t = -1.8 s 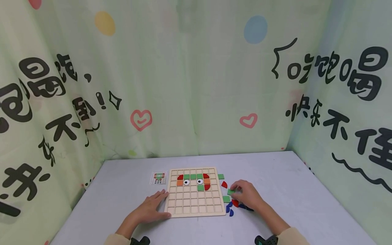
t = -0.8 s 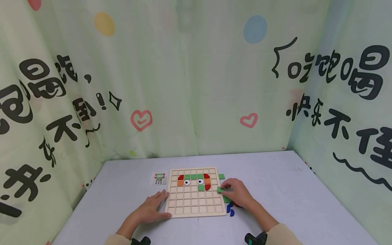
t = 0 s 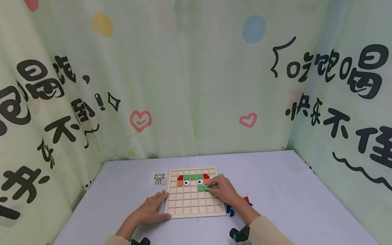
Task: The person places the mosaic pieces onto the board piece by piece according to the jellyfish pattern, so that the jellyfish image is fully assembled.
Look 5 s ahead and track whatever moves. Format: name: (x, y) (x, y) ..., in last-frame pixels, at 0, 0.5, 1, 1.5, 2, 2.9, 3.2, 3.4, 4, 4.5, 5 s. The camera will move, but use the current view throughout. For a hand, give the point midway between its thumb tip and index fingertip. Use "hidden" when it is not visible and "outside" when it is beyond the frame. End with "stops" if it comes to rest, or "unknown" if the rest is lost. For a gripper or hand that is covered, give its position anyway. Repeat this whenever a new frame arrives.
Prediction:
green square tile: (207, 188) (201, 188) (196, 188) stops
right hand: (213, 187) (208, 187) (202, 187) (199, 187) (199, 187) (217, 182) (225, 181) stops

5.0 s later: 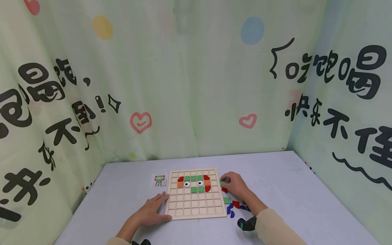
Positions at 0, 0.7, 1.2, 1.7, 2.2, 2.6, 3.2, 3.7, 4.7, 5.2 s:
green square tile: (222, 182) (223, 183) (221, 181) (213, 181) (202, 184) (194, 187) (189, 190) stops
right hand: (225, 180) (226, 180) (225, 178) (217, 179) (207, 183) (199, 186) (194, 188) (192, 189) (204, 185) (217, 184)

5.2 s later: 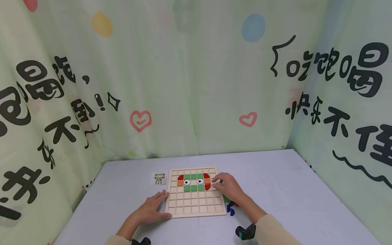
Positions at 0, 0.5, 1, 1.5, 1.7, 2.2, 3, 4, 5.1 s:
red quarter-circle tile: (226, 188) (226, 188) (225, 188) (225, 190) (225, 189) (223, 187) (208, 186) (196, 187) (188, 188)
right hand: (217, 183) (230, 184) (230, 187) (229, 187) (229, 187) (228, 186) (213, 186) (202, 187) (194, 188)

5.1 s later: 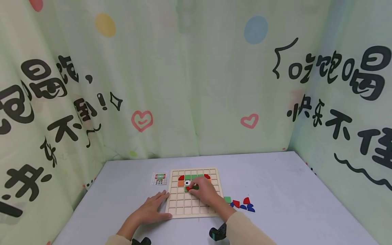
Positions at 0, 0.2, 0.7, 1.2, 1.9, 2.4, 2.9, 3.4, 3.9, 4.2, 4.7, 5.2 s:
red quarter-circle tile: (189, 189) (189, 188) (187, 189) (182, 189) stops
right hand: (194, 189) (195, 188) (194, 188) (189, 188) (187, 188) (187, 190) (198, 187) (212, 186) (226, 187) (236, 189) (248, 193) (250, 198)

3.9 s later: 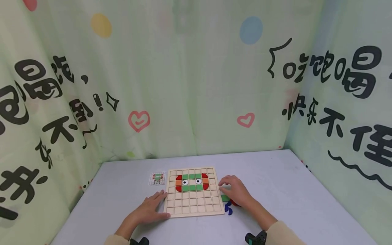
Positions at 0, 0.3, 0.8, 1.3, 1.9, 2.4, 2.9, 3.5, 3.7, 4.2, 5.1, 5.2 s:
red quarter-circle tile: (244, 199) (244, 199) (244, 199) (242, 198) (241, 197) (237, 195) (226, 195) (216, 193) (212, 193) (203, 194) (193, 196) (192, 196)
right hand: (224, 186) (233, 187) (245, 191) (248, 196) (245, 196) (242, 194) (231, 192) (222, 191) (218, 191) (209, 191) (199, 195) (198, 195)

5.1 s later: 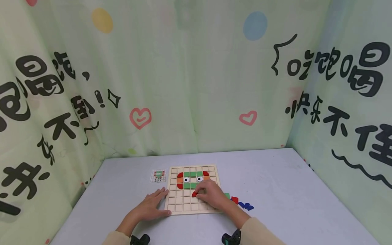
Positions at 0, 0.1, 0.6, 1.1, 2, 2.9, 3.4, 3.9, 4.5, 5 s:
red quarter-circle tile: (194, 194) (193, 194) (189, 193) stops
green square tile: (227, 195) (227, 195) (227, 195) (227, 195) hidden (226, 196) (227, 196) (225, 193) (224, 191) (211, 192)
right hand: (200, 192) (199, 192) (195, 192) (192, 191) (205, 189) (233, 193) (232, 196) (230, 192) (228, 190) (217, 190)

